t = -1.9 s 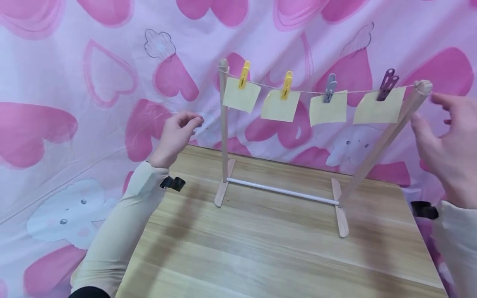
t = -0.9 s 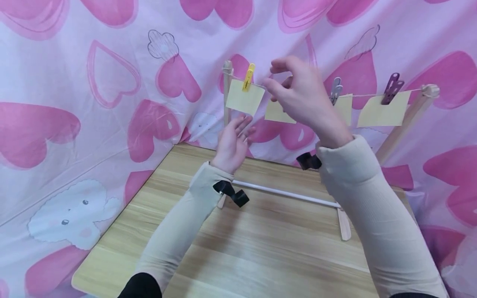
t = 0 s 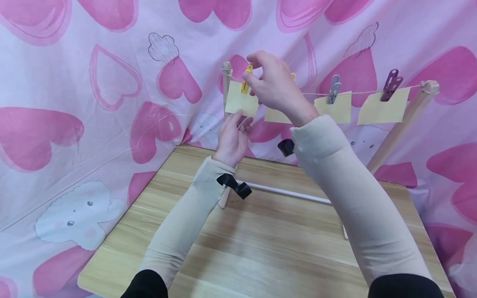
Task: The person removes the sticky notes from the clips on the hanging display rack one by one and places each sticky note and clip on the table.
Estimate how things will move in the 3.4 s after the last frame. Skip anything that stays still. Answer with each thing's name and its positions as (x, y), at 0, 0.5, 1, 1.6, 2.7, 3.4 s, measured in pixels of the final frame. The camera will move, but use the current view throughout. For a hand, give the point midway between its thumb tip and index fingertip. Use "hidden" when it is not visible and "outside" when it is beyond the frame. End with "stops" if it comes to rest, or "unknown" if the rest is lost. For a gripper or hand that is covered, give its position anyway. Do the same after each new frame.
yellow sticky note: (241, 99) (242, 100) (241, 101) (241, 100) (243, 101) (235, 109)
yellow clothespin: (247, 79) (246, 79) (245, 81) (247, 80) (249, 73) (268, 66)
left hand: (242, 108) (244, 106) (243, 108) (243, 108) (243, 109) (232, 117)
right hand: (246, 64) (244, 66) (244, 71) (246, 72) (250, 64) (273, 56)

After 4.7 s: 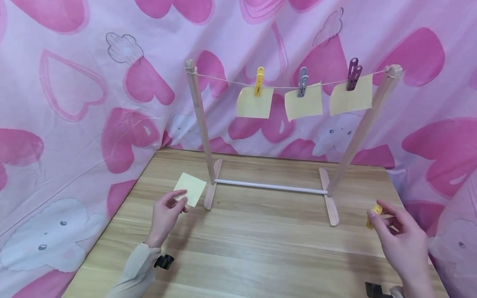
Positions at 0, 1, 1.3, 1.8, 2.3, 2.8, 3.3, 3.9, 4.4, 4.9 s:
yellow sticky note: (190, 189) (188, 210) (188, 212) (188, 211) (189, 211) (189, 211) (189, 207) (194, 208) (194, 208) hidden
yellow clothespin: (374, 215) (367, 244) (366, 245) (368, 242) (365, 242) (364, 242) (367, 248) stops
left hand: (186, 196) (184, 215) (184, 219) (183, 217) (184, 217) (184, 219) (184, 209) (208, 171) (229, 139) (241, 119)
right hand: (378, 209) (367, 240) (365, 242) (365, 243) (364, 245) (364, 245) (369, 234) (381, 180) (353, 131) (286, 82)

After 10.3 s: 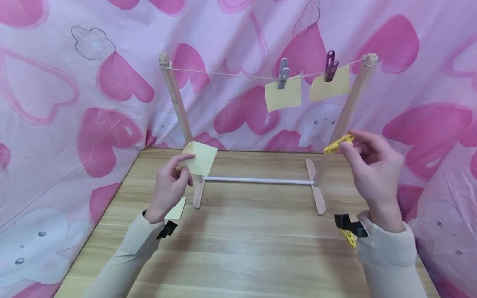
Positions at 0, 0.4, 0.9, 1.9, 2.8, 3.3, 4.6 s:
yellow sticky note: (199, 158) (204, 183) (199, 213) (198, 226) stops
yellow clothespin: (338, 144) (338, 182) (339, 225) (337, 242) (335, 245) stops
left hand: (189, 162) (198, 183) (195, 211) (196, 225) (197, 222) (213, 180) (280, 98)
right hand: (347, 139) (343, 178) (337, 223) (336, 246) (339, 233) (340, 175) (281, 57)

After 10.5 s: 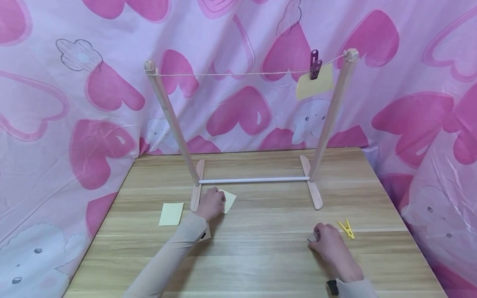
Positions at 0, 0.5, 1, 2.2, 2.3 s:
left hand: (222, 204) (225, 200) (244, 173) (293, 98) (295, 97)
right hand: (315, 242) (323, 221) (334, 172) (317, 51) (314, 50)

